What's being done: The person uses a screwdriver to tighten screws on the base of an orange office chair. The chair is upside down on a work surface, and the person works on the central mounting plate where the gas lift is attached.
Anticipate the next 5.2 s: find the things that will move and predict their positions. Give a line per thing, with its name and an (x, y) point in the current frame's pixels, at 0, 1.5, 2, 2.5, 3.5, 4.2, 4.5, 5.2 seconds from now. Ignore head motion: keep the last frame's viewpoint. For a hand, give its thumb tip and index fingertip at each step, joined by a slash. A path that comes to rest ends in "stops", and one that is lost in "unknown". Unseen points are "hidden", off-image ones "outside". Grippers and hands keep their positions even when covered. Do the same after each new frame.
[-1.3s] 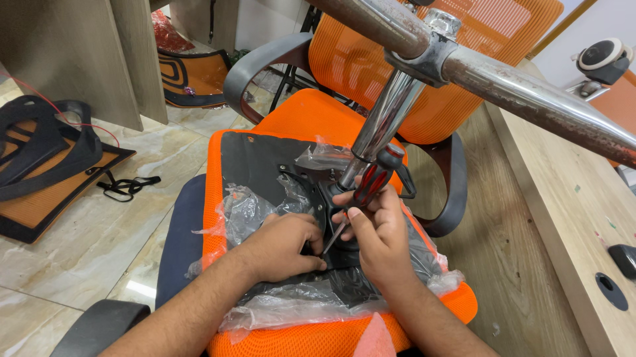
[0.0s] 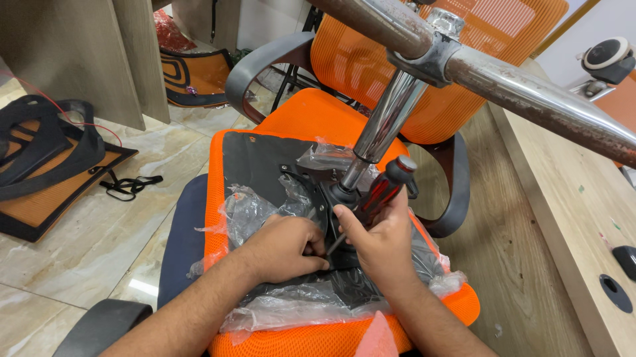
red and black screwdriver: (372, 205) (357, 192) (362, 192) (359, 190) (360, 191) (361, 191) (368, 194) (360, 194)
right hand: (341, 212)/(368, 185) (344, 210)/(349, 188) (355, 211)/(356, 182) (347, 208)/(352, 188) (342, 211)/(355, 189) (350, 208)/(355, 181) (352, 203)/(362, 185) (343, 211)/(372, 174)

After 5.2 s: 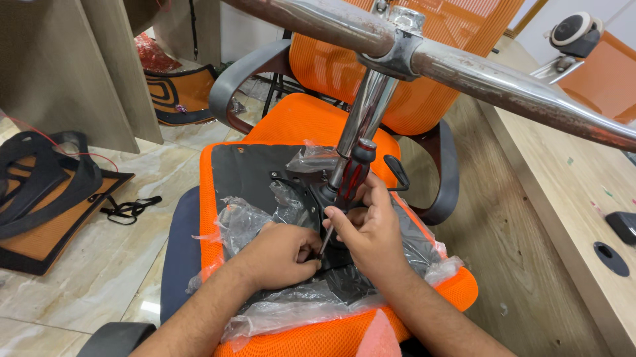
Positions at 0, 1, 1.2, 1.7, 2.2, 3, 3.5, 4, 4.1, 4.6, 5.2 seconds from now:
red and black screwdriver: (347, 192) (355, 193) (346, 192) (364, 201) (376, 206) (372, 204) (371, 202) (362, 198) (358, 196) (351, 190) (349, 189)
right hand: (332, 211)/(356, 172) (335, 213)/(352, 180) (331, 209)/(345, 177) (350, 216)/(355, 191) (357, 211)/(367, 186) (356, 210)/(362, 184) (344, 212)/(359, 194) (342, 212)/(354, 191) (340, 210)/(351, 189) (333, 202)/(340, 188) (339, 197)/(348, 178)

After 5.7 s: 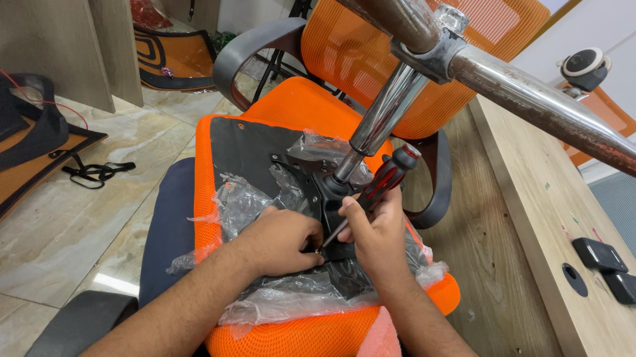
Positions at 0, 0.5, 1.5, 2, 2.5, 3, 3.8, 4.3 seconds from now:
right hand: (350, 203)/(370, 176) (347, 202)/(361, 190) (346, 203)/(355, 183) (346, 203)/(365, 175) (346, 200)/(355, 182) (344, 206)/(371, 178) (358, 207)/(361, 182) (356, 201)/(362, 179)

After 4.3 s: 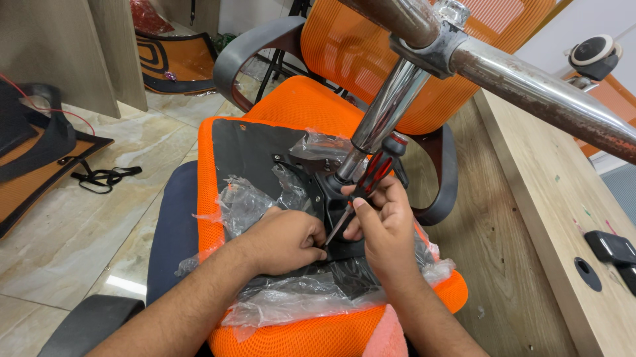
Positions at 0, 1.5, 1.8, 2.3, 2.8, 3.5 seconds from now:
right hand: (359, 200)/(365, 178) (353, 201)/(356, 181) (345, 202)/(355, 180) (346, 199)/(360, 179) (350, 199)/(357, 189) (350, 199)/(359, 191)

